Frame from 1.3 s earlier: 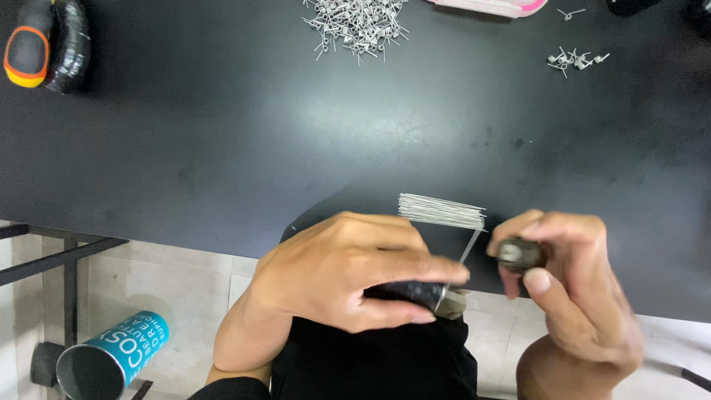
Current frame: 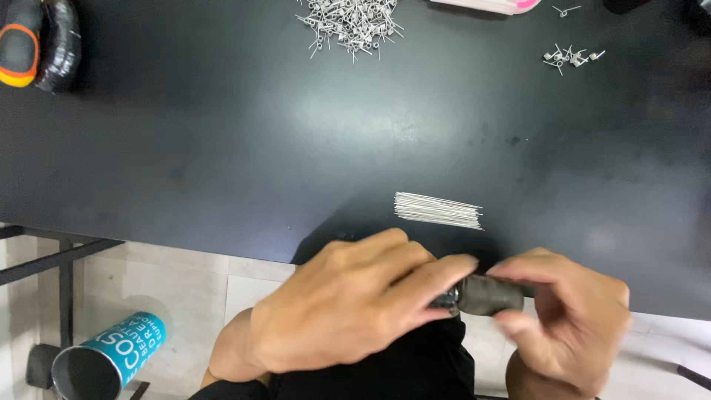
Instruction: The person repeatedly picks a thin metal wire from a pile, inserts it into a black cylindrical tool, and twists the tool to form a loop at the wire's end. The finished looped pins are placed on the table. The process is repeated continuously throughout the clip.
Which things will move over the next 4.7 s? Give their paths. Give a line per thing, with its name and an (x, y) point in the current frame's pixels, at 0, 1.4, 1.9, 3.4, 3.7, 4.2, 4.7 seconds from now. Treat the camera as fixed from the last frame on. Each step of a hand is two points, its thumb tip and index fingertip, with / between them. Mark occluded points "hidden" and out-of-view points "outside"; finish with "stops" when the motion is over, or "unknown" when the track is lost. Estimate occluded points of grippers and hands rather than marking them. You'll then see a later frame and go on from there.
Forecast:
black cylindrical tool with metal pin: (442, 299) (438, 273) (430, 272) (334, 161) (327, 190) (367, 256) (393, 315)
brownish cylindrical twisting tool: (490, 296) (481, 267) (475, 265) (534, 241) (517, 246) (585, 258) (556, 288)
thin metal wire: (458, 319) (450, 291) (442, 268) (349, 151) hidden hidden hidden
thin metal wire: hidden hidden hidden hidden hidden (470, 237) (447, 313)
left hand: (447, 309)/(464, 264) (432, 280)/(440, 248) (431, 287)/(459, 208) (349, 170)/(367, 109) (349, 203)/(341, 103) (392, 275)/(422, 236) (410, 347)/(461, 303)
right hand: (502, 324)/(498, 276) (474, 291)/(478, 265) (479, 291)/(466, 249) (483, 211)/(495, 195) (466, 215)/(472, 214) (507, 227)/(513, 228) (481, 276)/(479, 278)

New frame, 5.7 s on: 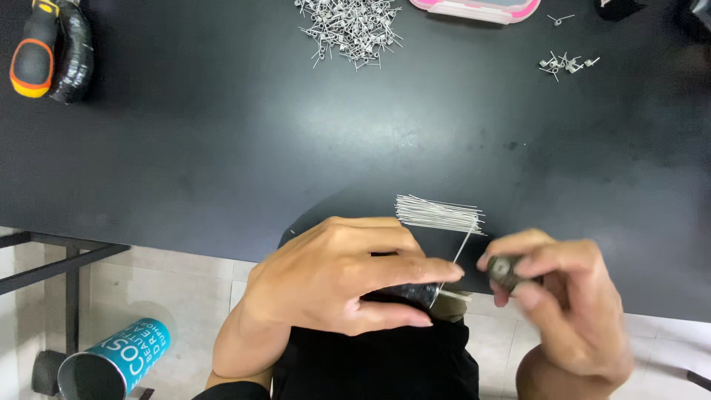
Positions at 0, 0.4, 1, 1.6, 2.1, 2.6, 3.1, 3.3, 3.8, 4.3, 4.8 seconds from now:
black cylindrical tool with metal pin: (409, 293) (421, 288) (424, 291) (448, 308) (421, 283) (437, 283) (435, 287) (431, 285) (419, 278) (399, 252) (308, 154)
brownish cylindrical twisting tool: (510, 271) (494, 292) (486, 294) (489, 302) (491, 281) (481, 271) (481, 283) (480, 277) (547, 240) (540, 244) (523, 250)
thin metal wire: (458, 256) (461, 243) (450, 243) (461, 323) (444, 254) (445, 279) (447, 290) (447, 286) (445, 277) (426, 247) hidden
left hand: (434, 320)/(454, 272) (442, 295)/(457, 262) (442, 303)/(449, 265) (449, 306)/(481, 255) (437, 285)/(472, 272) (433, 285)/(445, 250) (435, 294)/(456, 241) (416, 262)/(481, 228) (433, 299)/(455, 226) (414, 261)/(421, 237) (321, 163)/(314, 67)
right hand: (526, 287)/(529, 274) (476, 307)/(510, 303) (478, 300)/(516, 295) (483, 314)/(490, 289) (529, 268)/(515, 303) (484, 320)/(473, 229) (478, 275)/(469, 273) (505, 265)/(523, 287) (515, 237)/(546, 217) (502, 207)/(509, 216) (462, 235)/(486, 196)

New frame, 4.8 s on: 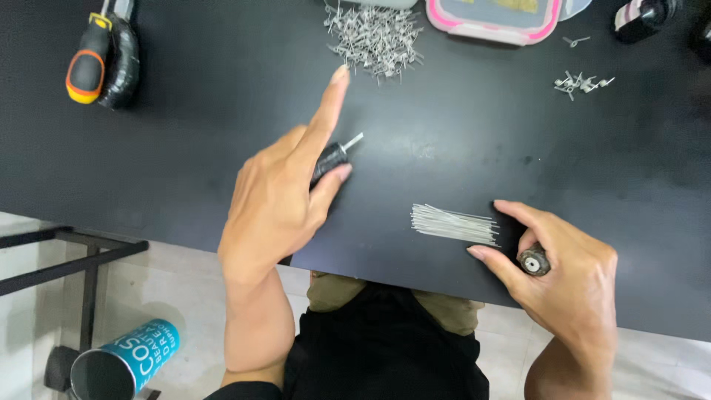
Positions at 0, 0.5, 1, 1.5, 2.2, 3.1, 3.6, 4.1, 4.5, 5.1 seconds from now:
black cylindrical tool with metal pin: (329, 161) (375, 240) (415, 315) (418, 316) (436, 287) (440, 294) (436, 288) (432, 283) (429, 281) (450, 291)
brownish cylindrical twisting tool: (535, 261) (562, 259) (570, 309) (564, 305) (518, 299) (498, 301) (502, 302) (510, 292) (505, 285) (494, 281)
thin metal wire: hidden (471, 221) (463, 326) (467, 317) (475, 248) (466, 252) (476, 341) (468, 253) (461, 255) (464, 294)
left hand: (341, 170)/(340, 81) (405, 250)/(418, 216) (428, 344)/(484, 298) (433, 344)/(467, 324) (457, 301)/(474, 265) (455, 305)/(466, 268) (461, 300)/(482, 266) (427, 275)/(504, 258) (435, 287)/(498, 262) (446, 294)/(449, 267)
right hand: (475, 245)/(499, 207) (507, 223)/(506, 229) (493, 300)/(496, 296) (495, 291)/(497, 292) (503, 323)/(548, 292) (490, 309)/(530, 300) (495, 350)/(517, 282) (515, 308)/(510, 304) (539, 283)/(507, 300) (492, 320)/(497, 273)

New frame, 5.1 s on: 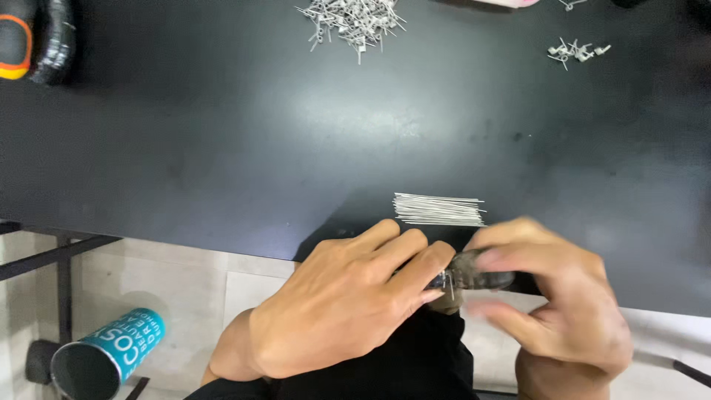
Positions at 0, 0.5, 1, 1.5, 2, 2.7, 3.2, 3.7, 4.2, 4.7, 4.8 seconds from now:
black cylindrical tool with metal pin: (437, 282) (424, 281) (411, 268) (376, 229) (333, 193) (394, 308) (395, 312) (398, 314) (396, 314) (403, 294) (407, 283)
brownish cylindrical twisting tool: (482, 270) (501, 280) (548, 242) (536, 244) (518, 248) (573, 297) (559, 288) (557, 288) (552, 287) (514, 250) (505, 273)
thin metal wire: (451, 286) (448, 278) (439, 267) (401, 225) hidden hidden hidden hidden hidden hidden hidden
thin metal wire: hidden hidden hidden hidden hidden (445, 329) (448, 311) (454, 304) (452, 303) (456, 257) (456, 242)
left hand: (432, 286)/(435, 258) (435, 319)/(459, 223) (426, 276)/(429, 248) (393, 236)/(399, 217) (360, 207)/(351, 116) (409, 333)/(458, 292) (412, 337)/(456, 303) (411, 343)/(447, 320) (410, 339)/(446, 319) (424, 317)/(453, 279) (436, 314)/(452, 261)
right hand: (479, 311)/(485, 262) (495, 302)/(507, 255) (504, 207)/(516, 215) (499, 206)/(503, 211) (471, 213)/(472, 217) (496, 287)/(493, 287) (487, 272)/(488, 274) (486, 268)/(489, 275) (483, 274)/(485, 274) (534, 273)/(527, 245) (515, 289)/(529, 274)

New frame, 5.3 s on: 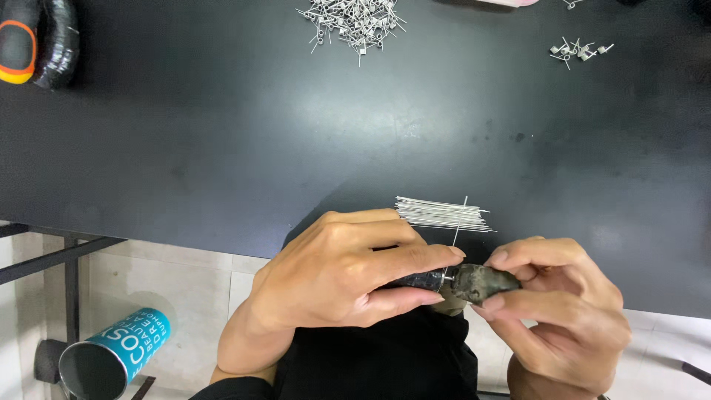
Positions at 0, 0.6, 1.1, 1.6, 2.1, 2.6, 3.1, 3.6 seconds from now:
black cylindrical tool with metal pin: (420, 281) (418, 285) (431, 286) (445, 287) (414, 268) (415, 268) (415, 268) (402, 253)
brownish cylindrical twisting tool: (485, 284) (496, 294) (489, 279) (487, 277) (490, 266) (486, 280) (571, 240) (566, 244)
thin metal wire: (455, 239) (466, 339) (458, 320) (460, 312) (446, 249) (444, 258) (442, 267) (430, 249)
left hand: (441, 292)/(453, 254) (450, 297)/(487, 253) (443, 285)/(467, 248) (435, 283)/(476, 225) (422, 281)/(466, 254) (415, 261)/(481, 226) (429, 284)/(450, 212) (415, 257)/(426, 237)
right hand: (480, 295)/(493, 307) (543, 291)/(503, 301) (515, 332)/(489, 233) (485, 297)/(478, 254) (535, 269)/(511, 289) (517, 288)/(491, 288) (521, 210)/(553, 220) (521, 207)/(536, 226)

